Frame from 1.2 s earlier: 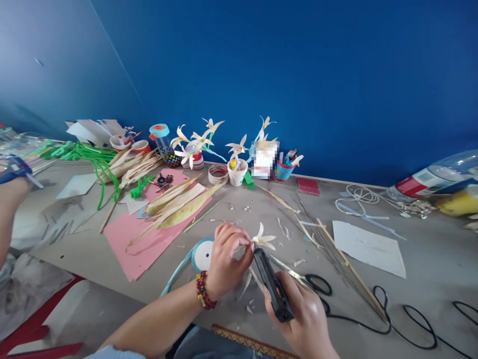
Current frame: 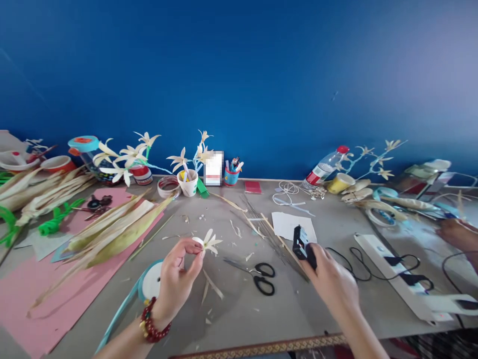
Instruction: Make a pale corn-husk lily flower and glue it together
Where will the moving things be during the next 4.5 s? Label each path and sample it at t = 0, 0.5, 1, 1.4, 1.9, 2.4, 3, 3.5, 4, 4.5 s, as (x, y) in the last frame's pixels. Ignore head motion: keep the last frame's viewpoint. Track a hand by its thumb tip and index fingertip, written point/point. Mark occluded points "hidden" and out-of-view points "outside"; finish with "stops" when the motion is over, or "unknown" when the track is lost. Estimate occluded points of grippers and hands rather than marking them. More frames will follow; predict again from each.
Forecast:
pale corn-husk lily flower: (209, 243) (208, 244) (204, 247) (206, 247) (199, 241) (199, 241) (199, 244) (203, 246) (206, 247) (208, 253)
left hand: (199, 253)/(199, 256) (203, 251)/(200, 258) (202, 256)/(198, 260) (204, 257)/(200, 262) (198, 249)/(195, 256) (200, 252)/(196, 256) (201, 255)/(197, 260) (203, 256)/(200, 261) (205, 258)/(202, 263) (208, 263)/(206, 267)
right hand: (304, 257)/(305, 250) (299, 254)/(297, 247) (214, 257)/(212, 248) (216, 255)/(218, 255) (208, 264)/(210, 265) (204, 266)/(204, 268) (209, 267)/(210, 268) (210, 261)/(216, 261) (209, 262)/(217, 262) (212, 268)/(220, 266)

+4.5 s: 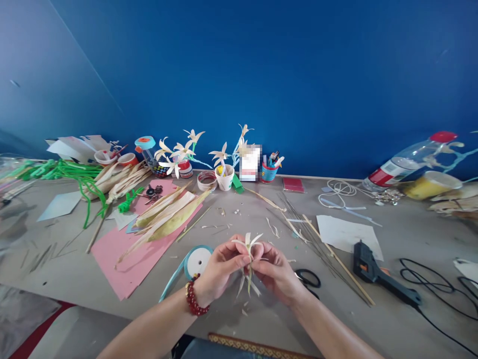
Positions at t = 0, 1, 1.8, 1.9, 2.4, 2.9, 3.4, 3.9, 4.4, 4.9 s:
pale corn-husk lily flower: (249, 247) (246, 242) (250, 245) (251, 245) (250, 246) (251, 251) (252, 263) (252, 268) (252, 271) (247, 258)
left hand: (250, 258)/(246, 261) (248, 250)/(245, 255) (254, 256)/(246, 260) (254, 256)/(246, 261) (252, 258)/(247, 261) (252, 258)/(247, 265) (254, 266)/(254, 270) (251, 266)/(253, 273) (249, 269)/(255, 275) (253, 264)/(254, 266)
right hand: (254, 263)/(261, 263) (263, 250)/(264, 253) (258, 251)/(257, 253) (258, 251)/(257, 252) (258, 252)/(257, 251) (259, 260)/(260, 258) (258, 265)/(258, 268) (258, 268)/(260, 273) (259, 270)/(260, 274) (257, 266)/(257, 262)

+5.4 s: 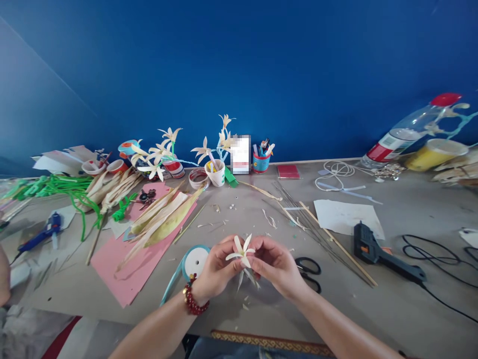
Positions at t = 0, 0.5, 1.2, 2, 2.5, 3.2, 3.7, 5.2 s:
pale corn-husk lily flower: (243, 254) (241, 250) (245, 260) (241, 242) (244, 246) (242, 244) (245, 256) (247, 256)
left hand: (247, 260)/(245, 265) (245, 258)/(244, 263) (240, 259)/(240, 264) (241, 248)/(237, 255) (244, 250)/(237, 258) (245, 252)/(245, 255) (246, 261)/(245, 264) (248, 265)/(247, 269)
right hand: (249, 258)/(252, 258) (246, 258)/(250, 256) (251, 260)/(252, 267) (248, 246)/(247, 250) (246, 249)/(248, 252) (248, 250)/(248, 250) (252, 260)/(249, 252) (252, 259)/(254, 260)

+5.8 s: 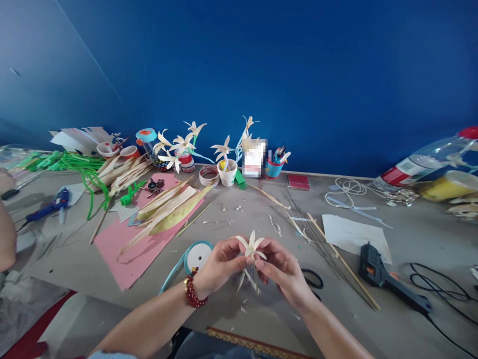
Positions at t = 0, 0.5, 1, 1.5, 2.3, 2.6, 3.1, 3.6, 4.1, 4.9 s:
right hand: (258, 258)/(257, 253) (256, 256)/(261, 258) (258, 253)/(262, 256) (257, 252)/(261, 260) (257, 253)/(263, 261) (256, 253)/(262, 261) (256, 256)/(262, 262) (257, 256)/(261, 262) (258, 254)/(259, 254) (257, 254)/(255, 258)

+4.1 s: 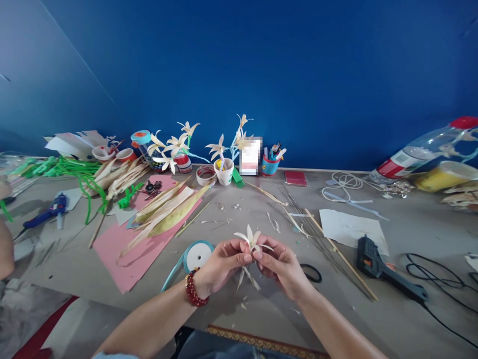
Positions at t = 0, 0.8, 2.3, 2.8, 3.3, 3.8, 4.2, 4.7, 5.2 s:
pale corn-husk lily flower: (252, 244) (251, 243) (248, 253) (250, 253) (252, 259) (244, 236) (243, 234) (245, 236) (252, 244)
left hand: (251, 256)/(248, 256) (252, 257)/(248, 257) (244, 253)/(244, 260) (248, 255)/(247, 259) (251, 260)/(253, 264) (246, 248)/(242, 249) (248, 251)/(245, 250) (250, 251)/(245, 250) (256, 256)/(252, 257)
right hand: (256, 252)/(257, 252) (255, 251)/(253, 255) (270, 234)/(276, 248) (257, 259)/(259, 256) (256, 260)/(260, 265) (250, 254)/(251, 255) (249, 253)/(255, 261) (256, 248)/(254, 247) (256, 253)/(256, 253)

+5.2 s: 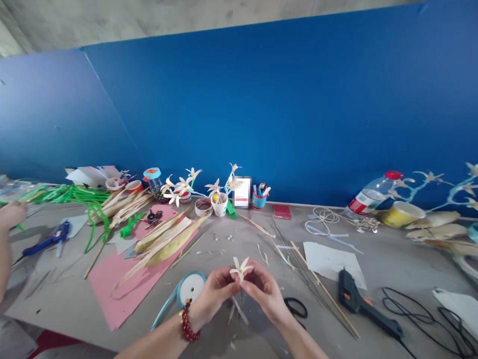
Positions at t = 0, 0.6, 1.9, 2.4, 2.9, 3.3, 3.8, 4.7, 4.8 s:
pale corn-husk lily flower: (240, 271) (243, 268) (235, 269) (237, 270) (244, 264) (231, 245) (254, 245) (245, 244) (245, 241)
black-handled scissors: (291, 307) (291, 307) (291, 307) (291, 307) (279, 301) (277, 296) (276, 297) (271, 289) (271, 289)
left hand: (243, 283)/(241, 285) (242, 283)/(240, 285) (233, 275)/(231, 276) (235, 275)/(233, 282) (244, 276)/(240, 280) (230, 257)/(227, 259) (252, 256)/(249, 257) (243, 256)/(240, 255) (244, 253)/(241, 254)

